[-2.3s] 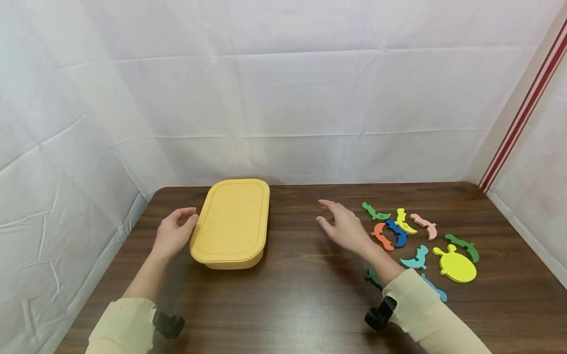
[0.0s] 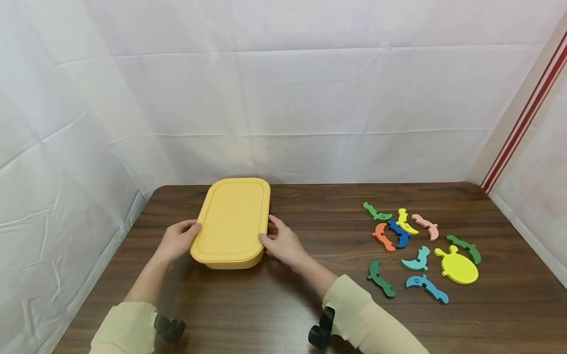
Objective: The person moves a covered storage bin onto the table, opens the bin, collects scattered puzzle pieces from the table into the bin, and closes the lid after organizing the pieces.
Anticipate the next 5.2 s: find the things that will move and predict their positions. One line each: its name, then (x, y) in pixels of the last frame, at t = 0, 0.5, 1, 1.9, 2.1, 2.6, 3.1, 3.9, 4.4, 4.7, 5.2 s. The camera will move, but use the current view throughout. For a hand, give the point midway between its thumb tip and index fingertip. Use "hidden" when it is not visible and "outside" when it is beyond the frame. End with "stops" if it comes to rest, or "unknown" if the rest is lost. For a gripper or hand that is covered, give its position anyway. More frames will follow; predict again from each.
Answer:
yellow plastic storage bin: (234, 234) (234, 234) (241, 234) (258, 234) (263, 234) (272, 234) (282, 234) (299, 236) (308, 237) stops
yellow plastic bin lid: (233, 219) (233, 219) (241, 219) (257, 220) (261, 219) (271, 219) (281, 220) (299, 221) (309, 222) stops
left hand: (200, 219) (200, 219) (208, 219) (224, 222) (228, 222) (237, 222) (247, 222) (264, 222) (272, 223) (276, 223) (277, 224)
right hand: (259, 222) (258, 223) (266, 225) (283, 225) (286, 225) (296, 226) (306, 227) (324, 228) (333, 229) (337, 230) (338, 231)

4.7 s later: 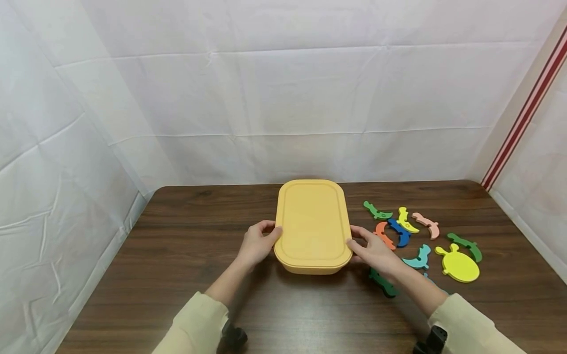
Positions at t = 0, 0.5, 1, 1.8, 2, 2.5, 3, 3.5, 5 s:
left hand: (277, 224) (277, 224) (276, 221) (285, 232) (288, 238) (292, 250) (292, 252) (292, 252) (292, 242)
right hand: (337, 230) (338, 231) (338, 230) (333, 235) (332, 240) (326, 254) (325, 255) (325, 255) (326, 243)

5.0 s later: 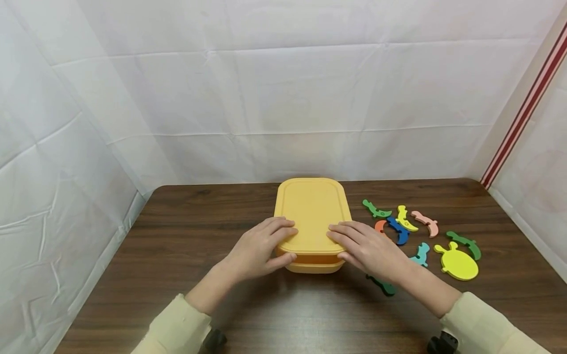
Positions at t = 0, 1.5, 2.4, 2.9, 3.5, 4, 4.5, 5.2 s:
left hand: (291, 240) (269, 205) (273, 208) stops
right hand: (324, 241) (325, 237) (326, 238) (325, 242) (328, 237) (333, 221) (338, 206) unknown

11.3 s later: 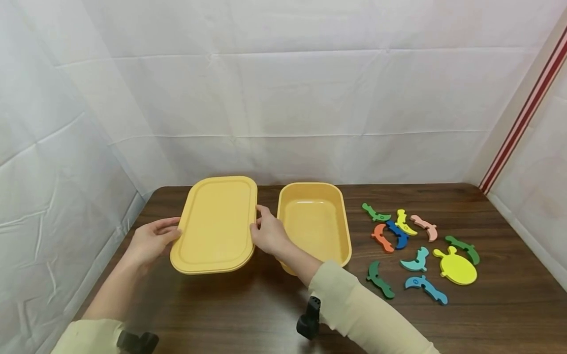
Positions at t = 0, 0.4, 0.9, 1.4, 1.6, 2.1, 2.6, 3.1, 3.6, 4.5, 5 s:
yellow plastic bin lid: (216, 223) (210, 226) (206, 234) (207, 240) (208, 242) (209, 246) stops
left hand: (181, 221) (176, 225) (172, 231) (174, 237) (176, 239) (177, 242) (178, 244) (178, 247) (178, 249) (179, 237) (188, 234)
right hand: (251, 212) (244, 217) (240, 228) (241, 234) (242, 237) (243, 241) (243, 243) (243, 245) (243, 246) (235, 244) (228, 249)

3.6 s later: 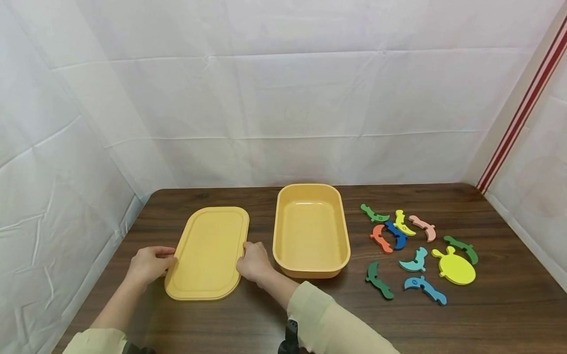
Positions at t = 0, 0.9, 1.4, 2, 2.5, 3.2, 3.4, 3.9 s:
left hand: (175, 252) (176, 240) (186, 236) (199, 233) (217, 228) (237, 222) (244, 220) (256, 219)
right hand: (241, 248) (234, 246) (227, 252) (228, 252) (237, 249) (259, 255) (266, 257) (287, 262)

